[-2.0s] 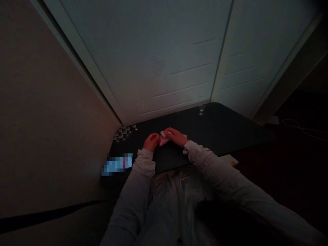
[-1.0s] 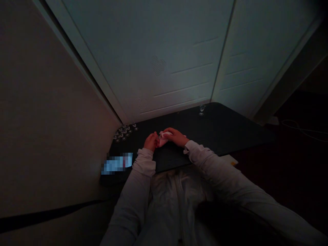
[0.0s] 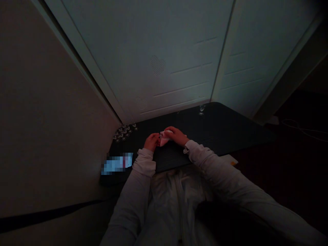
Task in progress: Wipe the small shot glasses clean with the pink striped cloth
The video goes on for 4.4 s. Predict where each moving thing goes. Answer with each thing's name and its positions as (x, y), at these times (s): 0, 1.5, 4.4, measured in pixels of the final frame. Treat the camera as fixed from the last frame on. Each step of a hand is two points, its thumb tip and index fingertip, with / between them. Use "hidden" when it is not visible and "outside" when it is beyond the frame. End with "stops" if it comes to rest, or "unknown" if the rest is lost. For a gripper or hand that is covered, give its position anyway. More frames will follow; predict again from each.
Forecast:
left hand: (159, 134)/(159, 136) (158, 134)/(160, 135) (164, 139)/(164, 136)
right hand: (166, 133)/(165, 132) (165, 139)/(165, 139) (166, 140)/(165, 139)

